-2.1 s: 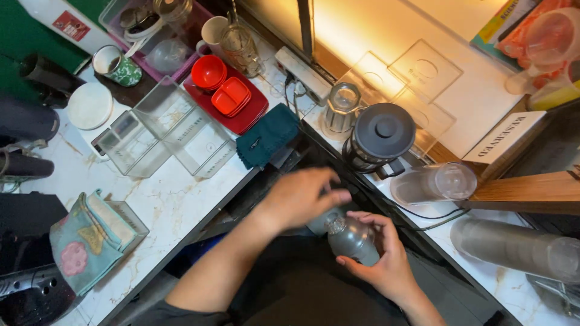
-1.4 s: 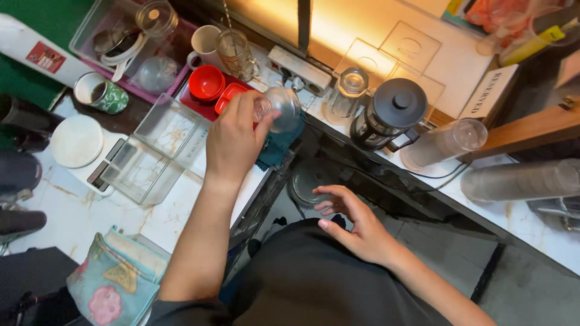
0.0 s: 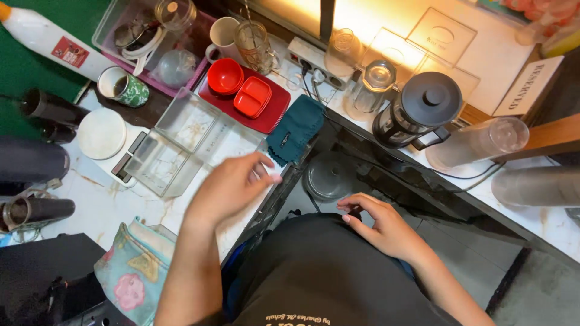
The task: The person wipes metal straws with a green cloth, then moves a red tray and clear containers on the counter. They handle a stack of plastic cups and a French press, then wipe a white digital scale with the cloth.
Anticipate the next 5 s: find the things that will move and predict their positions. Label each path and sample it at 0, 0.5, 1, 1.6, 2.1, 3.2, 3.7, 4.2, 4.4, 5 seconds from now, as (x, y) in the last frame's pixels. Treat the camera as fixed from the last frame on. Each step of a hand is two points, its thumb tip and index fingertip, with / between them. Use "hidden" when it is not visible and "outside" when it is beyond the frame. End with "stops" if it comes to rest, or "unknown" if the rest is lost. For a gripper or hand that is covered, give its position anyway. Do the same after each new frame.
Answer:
dark green cloth: (295, 129) (295, 129) (296, 146) (335, 194) (329, 216) (279, 240) (321, 235) (363, 257) (296, 198) (300, 202)
white digital scale: (112, 143) (112, 143) (112, 143) (112, 143) (112, 143) hidden hidden hidden (300, 183) (288, 178)
left hand: (278, 178)/(270, 168) (252, 261)/(246, 250) (222, 268)/(215, 255) (264, 218)/(260, 201) (165, 130)/(154, 128) unknown
right hand: (345, 218)/(340, 204) (299, 176)/(275, 151) (305, 179)/(281, 172) (327, 205)/(325, 194) (321, 224)/(322, 211) (277, 261)/(284, 248) (336, 245)/(333, 232) (341, 276)/(376, 246) (264, 238)/(263, 196) (261, 234)/(294, 183)

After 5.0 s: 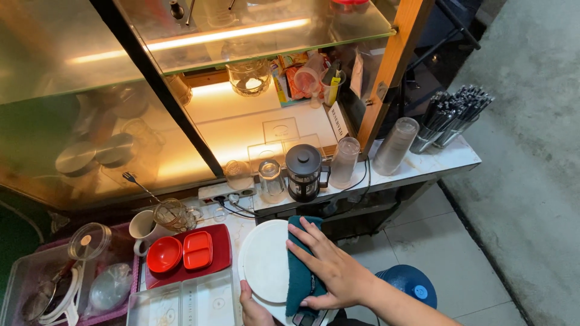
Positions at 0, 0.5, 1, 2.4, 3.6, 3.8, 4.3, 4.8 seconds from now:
dark green cloth: (304, 265) (310, 250) (310, 238) (321, 231) (279, 283) (309, 259) (285, 291) (310, 250)
white digital scale: (279, 272) (284, 272) (295, 269) (314, 268) (271, 248) (268, 259) (273, 255) (292, 260)
left hand: (242, 283)/(254, 272) (249, 289)/(258, 270) (252, 282)/(269, 267) (301, 298)/(288, 262) (225, 289)/(258, 262) (237, 282)/(251, 262) (239, 288)/(263, 266) (267, 284)/(270, 263)
right hand: (302, 304)/(290, 241) (297, 286)/(313, 221) (295, 250)/(301, 210) (316, 239)/(308, 213) (292, 315)/(270, 297) (320, 298)/(296, 271) outside/(275, 302) (325, 278)/(308, 245)

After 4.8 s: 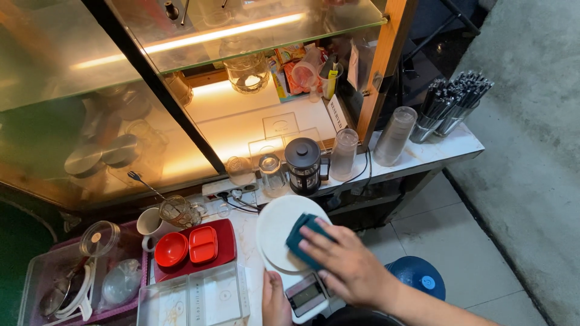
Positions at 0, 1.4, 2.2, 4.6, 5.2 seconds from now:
dark green cloth: (309, 240) (327, 249) (313, 232) (295, 279) (302, 283)
white digital scale: (294, 251) (294, 255) (266, 248) hidden (269, 251)
left hand: (270, 275)/(273, 255) (278, 273)/(279, 258) (258, 277)/(258, 258) unknown
right hand: (324, 266)/(306, 235) (311, 244)/(315, 205) (315, 266)/(301, 240) (308, 298)/(288, 289) (313, 302)/(296, 285)

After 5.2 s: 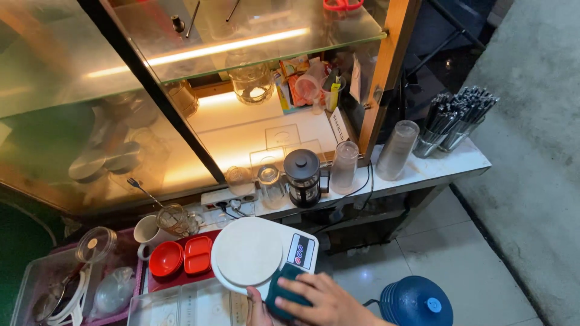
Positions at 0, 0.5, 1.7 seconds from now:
dark green cloth: (288, 292) (288, 267) (286, 265)
white digital scale: (261, 258) (303, 263) (308, 267)
left hand: (246, 286)/(271, 267) (267, 275)/(277, 259) (294, 296)/(291, 269)
right hand: (298, 311)/(281, 293) (300, 296)/(282, 274) (294, 296)/(275, 266)

